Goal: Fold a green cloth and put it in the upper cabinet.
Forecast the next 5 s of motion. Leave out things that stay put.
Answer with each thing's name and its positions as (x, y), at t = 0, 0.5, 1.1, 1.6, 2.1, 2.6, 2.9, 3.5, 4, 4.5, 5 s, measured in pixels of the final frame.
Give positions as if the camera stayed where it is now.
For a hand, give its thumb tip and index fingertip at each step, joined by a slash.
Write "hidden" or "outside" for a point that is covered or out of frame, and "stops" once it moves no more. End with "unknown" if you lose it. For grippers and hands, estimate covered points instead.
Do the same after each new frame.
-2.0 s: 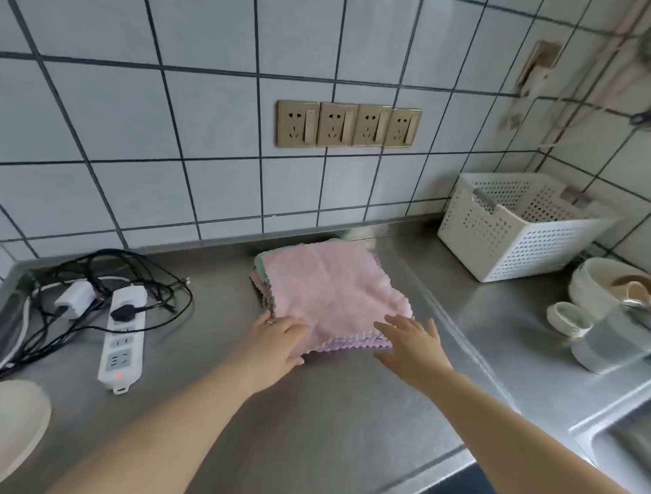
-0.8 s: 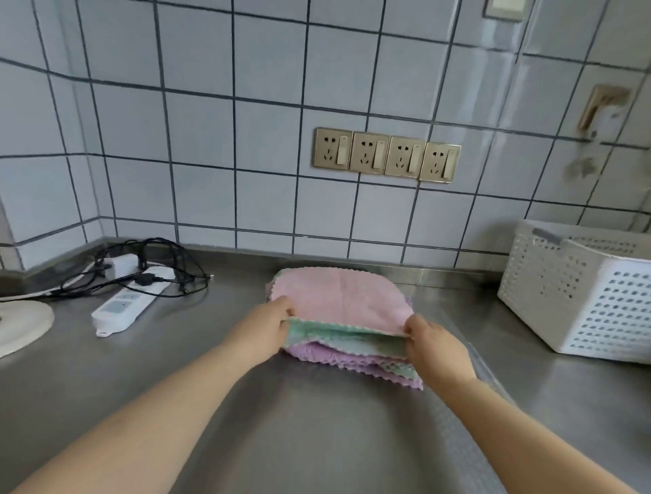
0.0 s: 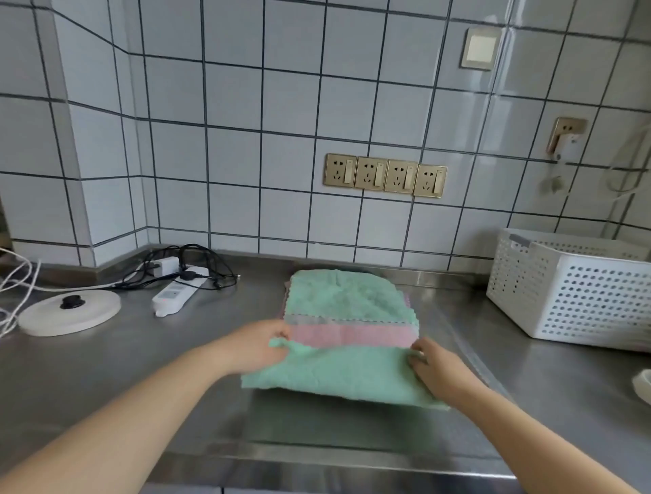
green cloth with pink reverse: (346, 367) (345, 382) (345, 381) (347, 380) (341, 380) (331, 379) (330, 377) (312, 371) (288, 376) (283, 373) (284, 372)
left hand: (288, 348)/(292, 342) (287, 340)/(281, 330) (277, 337)/(272, 327) (322, 354)/(325, 339) (321, 376)/(312, 347) (422, 417)/(420, 403) (414, 402)/(426, 402) (262, 370)/(283, 356) (242, 379)/(251, 355) (269, 394)/(308, 367) (277, 403)/(311, 374)
right hand: (411, 355)/(410, 350) (405, 356)/(409, 355) (406, 344)/(412, 346) (375, 355)/(376, 341) (358, 374)/(361, 353) (427, 368)/(409, 360) (414, 366)/(404, 365) (347, 339)/(349, 340) (306, 334)/(311, 338) (302, 337)/(308, 333) (318, 350)/(314, 325)

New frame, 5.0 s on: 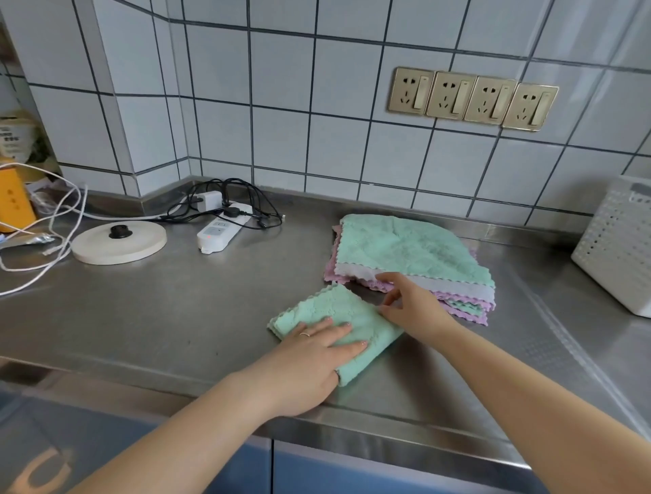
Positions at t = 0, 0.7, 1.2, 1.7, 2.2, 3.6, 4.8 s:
green cloth with pink reverse: (338, 326) (337, 332) (335, 334) (340, 329) (259, 303) hidden hidden
left hand: (333, 360)/(371, 333) (335, 347)/(321, 304) (320, 303)/(299, 295) (311, 305)/(304, 309) (221, 286)/(231, 298) unknown
right hand: (376, 305)/(372, 277) (344, 330)/(352, 301) (367, 331)/(387, 303) (371, 311)/(364, 313) (285, 271)/(268, 278) unknown

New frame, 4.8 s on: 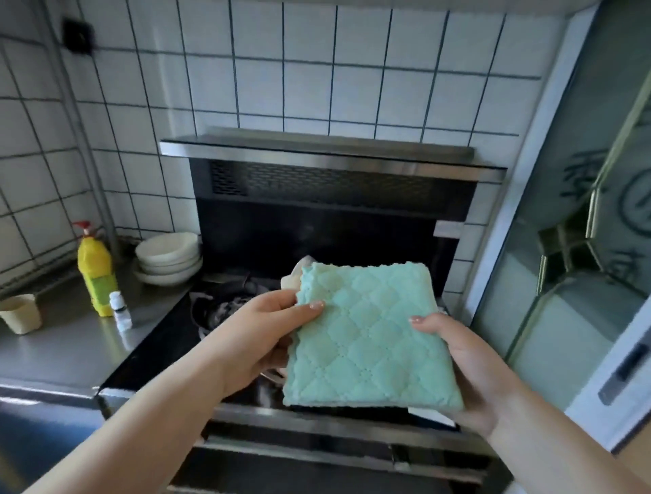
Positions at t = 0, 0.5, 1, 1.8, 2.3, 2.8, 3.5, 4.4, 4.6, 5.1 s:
green cloth with pink reverse: (368, 336) (405, 142) (435, 47) (436, 13) outside outside outside outside outside outside
left hand: (322, 306)/(335, 306) (363, 122)/(365, 134) outside outside outside outside outside outside outside outside
right hand: (404, 321)/(370, 313) (443, 121)/(405, 126) (466, 27)/(439, 24) outside outside outside outside outside outside outside

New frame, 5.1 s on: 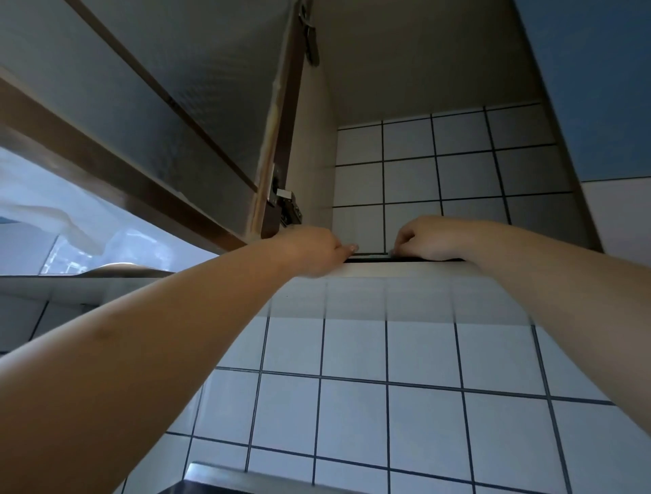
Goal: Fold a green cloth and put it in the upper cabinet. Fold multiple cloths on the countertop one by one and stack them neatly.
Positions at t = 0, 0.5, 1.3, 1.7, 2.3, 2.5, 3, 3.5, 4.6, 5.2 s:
left hand: (357, 242)/(328, 271) (348, 242)/(336, 260) (261, 372)/(280, 398) unknown
right hand: (386, 251)/(395, 255) (380, 241)/(389, 258) (321, 383)/(301, 371) unknown

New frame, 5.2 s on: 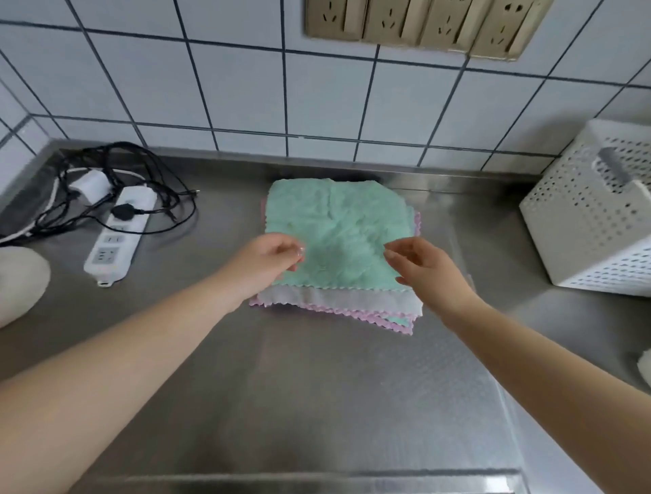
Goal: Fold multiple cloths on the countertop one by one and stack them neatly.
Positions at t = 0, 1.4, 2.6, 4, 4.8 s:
pink cloth with green reverse: (339, 232) (344, 287) (343, 357) (340, 348) (323, 348)
left hand: (300, 248)/(307, 249) (259, 306)/(289, 285) (267, 345)/(261, 327) (309, 379)/(300, 336) (404, 421)/(450, 412)
right hand: (386, 250)/(384, 248) (418, 323)/(407, 311) (413, 346)/(412, 326) (371, 393)/(382, 345) (429, 351)/(409, 337)

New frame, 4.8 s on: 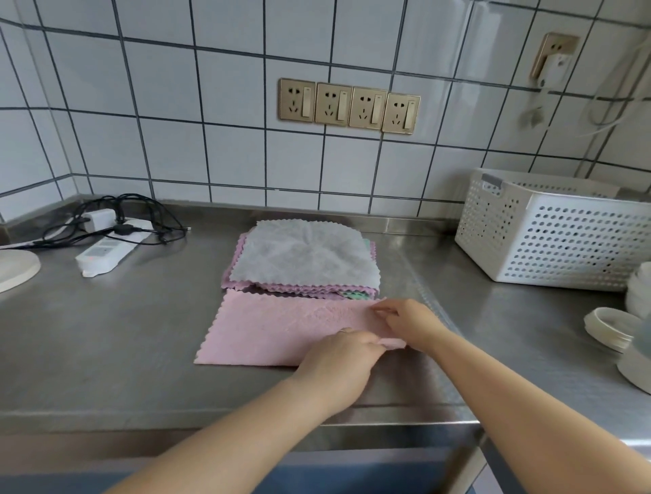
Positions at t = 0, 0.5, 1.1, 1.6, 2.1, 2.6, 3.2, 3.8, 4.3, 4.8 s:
pink cloth with green reverse: (290, 329) (282, 327) (250, 336) (248, 337) (242, 339) (241, 336) (226, 342) (149, 308) (145, 285) (149, 281)
left hand: (365, 350)/(405, 332) (259, 326)/(273, 313) (200, 387)/(206, 351) (200, 378)/(243, 352) (222, 374)/(259, 340) (231, 349)/(242, 303) (212, 371)/(227, 328) (124, 344)/(124, 345) (124, 305)/(131, 292) (156, 296)/(171, 289)
right hand: (388, 313)/(370, 310) (322, 312)/(331, 310) (254, 290)/(263, 282) (259, 295)/(267, 282) (282, 323)/(280, 296) (237, 331)/(238, 305) (220, 400)/(239, 362) (185, 324)/(180, 304) (170, 303)/(182, 289) (204, 295)/(199, 289)

